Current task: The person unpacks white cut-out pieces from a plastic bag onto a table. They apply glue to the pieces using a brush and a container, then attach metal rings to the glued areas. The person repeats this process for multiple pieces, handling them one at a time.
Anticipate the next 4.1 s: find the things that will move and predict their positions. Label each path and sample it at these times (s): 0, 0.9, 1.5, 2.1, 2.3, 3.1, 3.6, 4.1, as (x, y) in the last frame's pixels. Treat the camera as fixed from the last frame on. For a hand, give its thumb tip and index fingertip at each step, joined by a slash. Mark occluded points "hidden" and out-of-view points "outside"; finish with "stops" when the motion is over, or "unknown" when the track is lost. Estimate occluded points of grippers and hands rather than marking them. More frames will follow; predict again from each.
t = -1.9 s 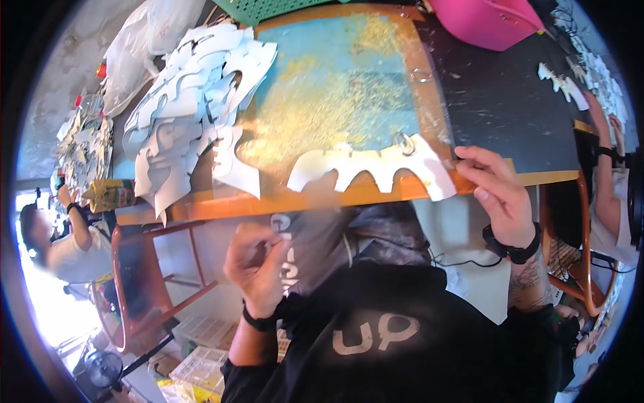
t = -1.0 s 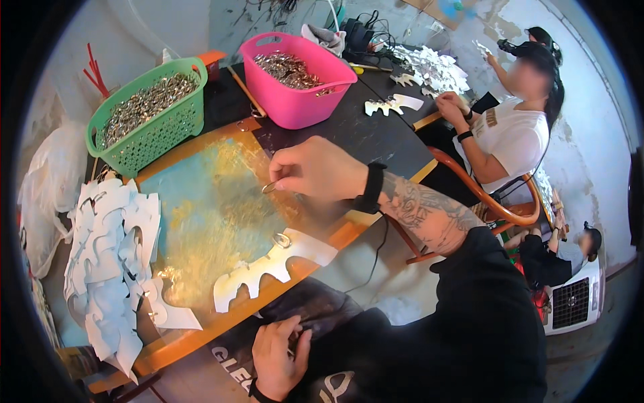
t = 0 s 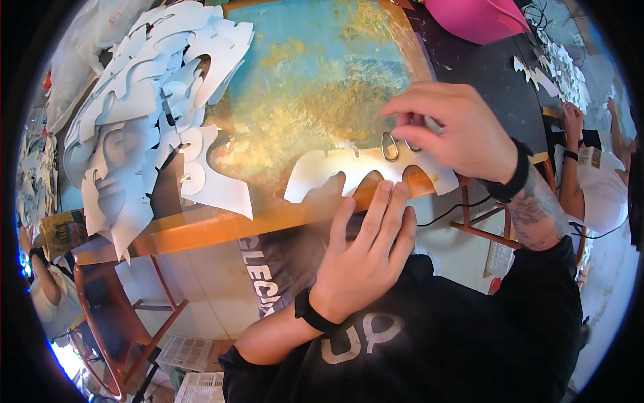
metal ring: hidden hidden hidden hidden outside (344, 114) (357, 155) (353, 153)
left hand: (399, 243)/(403, 215) (406, 254)/(395, 215) (358, 281)/(376, 273) (312, 273)/(327, 260) (319, 277)/(336, 264) (357, 266)/(367, 253) (384, 251)/(375, 214) (385, 249)/(377, 216)
right hand: (403, 129)/(396, 118) (437, 176)/(397, 160) outside outside outside (356, 111)/(349, 102) (391, 151)/(369, 140) (396, 185)/(361, 162)

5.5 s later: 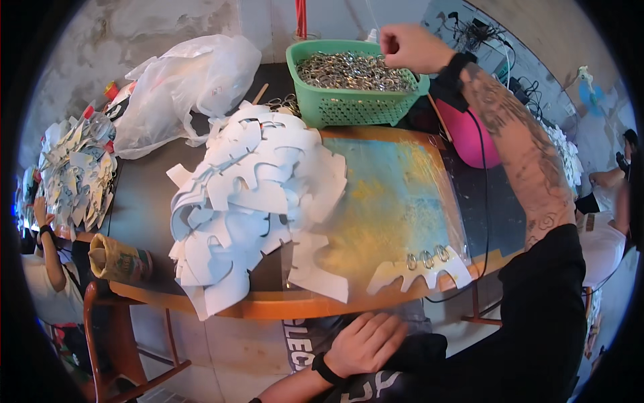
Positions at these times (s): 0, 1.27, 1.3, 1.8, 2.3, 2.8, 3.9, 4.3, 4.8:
white arched cut-out piece: (420, 270) (420, 270) (420, 270) (420, 270) (420, 270) (427, 269) (509, 192) stops
metal ring: (383, 58) (395, 260) stops
left hand: (392, 338)/(403, 324) (400, 323)/(394, 301) (399, 323)/(393, 302) (395, 323)/(395, 300) (358, 342)/(366, 339) (373, 342)/(384, 335) (296, 346)/(306, 340) (206, 331)/(202, 334) (178, 225)/(173, 220)
right hand: (388, 57)/(388, 53) (423, 273)/(402, 263) (425, 276)/(400, 267) (421, 278)/(400, 267) (478, 263)/(477, 261) (457, 255)/(457, 254) (529, 215)/(537, 230) (524, 227)/(520, 228) (526, 228)/(523, 224)

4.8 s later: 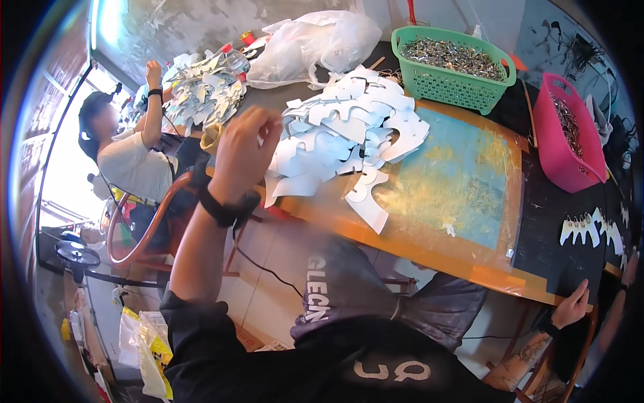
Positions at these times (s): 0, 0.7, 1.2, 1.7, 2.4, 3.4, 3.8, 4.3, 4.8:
white arched cut-out piece: hidden (326, 75) (399, 109) (404, 221) (436, 236) (469, 217) stops
glue-crusted can: (212, 139) (212, 139) (212, 139) (212, 139) (212, 139) (227, 146) (285, 179) (400, 230) (403, 209)
wooden glue brush: hidden hidden hidden hidden hidden (217, 134) (293, 185) (443, 287) (469, 276)
left hand: (277, 127)/(275, 123) (296, 78)/(292, 80) (384, 130)/(383, 125) (405, 229)/(406, 209) (394, 236)/(404, 199) (244, 158)/(228, 149) (280, 176)/(252, 150) (405, 230)/(385, 184) (397, 207)/(392, 169)
right hand: (584, 283)/(584, 279) (578, 292)/(581, 284) (571, 288)/(564, 289) (406, 282)/(416, 265) (473, 234)/(472, 226) (515, 236)/(523, 231) (457, 276)/(465, 275) (425, 302)/(452, 289) (453, 297)/(486, 282)

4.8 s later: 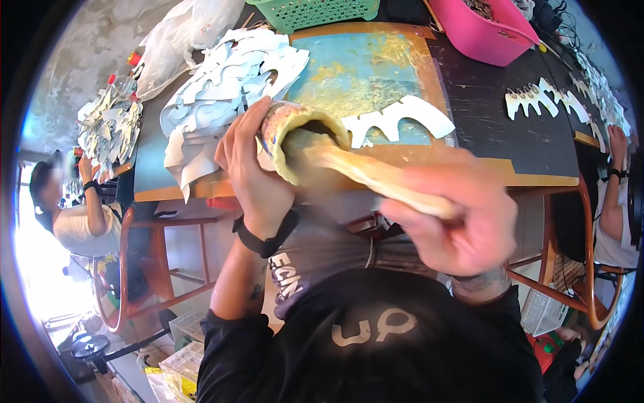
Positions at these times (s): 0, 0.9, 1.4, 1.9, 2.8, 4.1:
glue-crusted can: (300, 139) (281, 134) (282, 147) (250, 139) (224, 176) (241, 109)
wooden glue brush: (377, 175) (349, 164) (347, 111) (365, 61) (334, 74) (276, 54)
left hand: (295, 140)/(266, 104) (279, 154)/(252, 114) (280, 157)/(250, 119) (262, 159)/(226, 125) (244, 206)/(222, 150) (253, 126)/(210, 104)
right hand: (372, 211)/(402, 174) (413, 207)/(398, 179) (392, 53)/(394, 47) outside (425, 22)/(356, 19) outside/(331, 7)

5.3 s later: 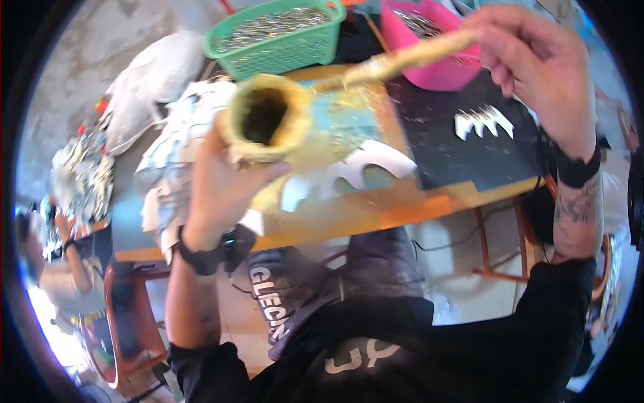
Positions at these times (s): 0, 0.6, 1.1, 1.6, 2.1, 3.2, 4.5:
glue-crusted can: (264, 121) (261, 107) (271, 98) (278, 99) stops
wooden glue brush: (402, 60) (560, 65) (507, 119) (529, 102) (539, 112) (501, 151) (528, 194)
left hand: (286, 166)/(261, 105) (273, 145)/(263, 111) (281, 127)/(276, 104) (205, 138)/(195, 116) (223, 182)/(216, 173) (250, 234)/(250, 216) (475, 172)/(462, 133)
right hand: (489, 35)/(468, 27) (596, 106)/(587, 84) (532, 145)/(524, 140) (546, 123)/(541, 123) (553, 129)/(548, 130) (535, 164)/(524, 155) (546, 210)/(542, 207)

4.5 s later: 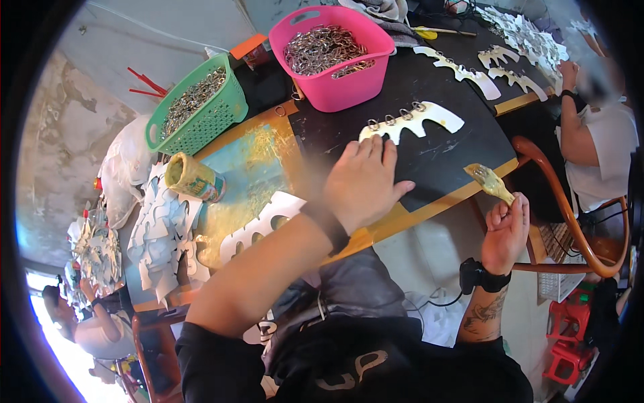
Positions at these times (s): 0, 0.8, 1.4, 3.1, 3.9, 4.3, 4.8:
white arched cut-out piece: (411, 121) (388, 115) stops
wooden glue brush: (493, 185) (486, 170) (266, 221) (253, 226) (274, 210) (268, 210) (251, 211)
left hand: (409, 184)/(386, 142) (344, 395)/(335, 383) (297, 291)/(273, 255) (304, 288)/(278, 254) stops
right hand: (521, 199)/(514, 196) (515, 200)/(504, 182) (280, 193)/(282, 189) (259, 208)/(262, 202) (278, 192)/(281, 186) (272, 193)/(274, 186) (253, 201)/(254, 194)

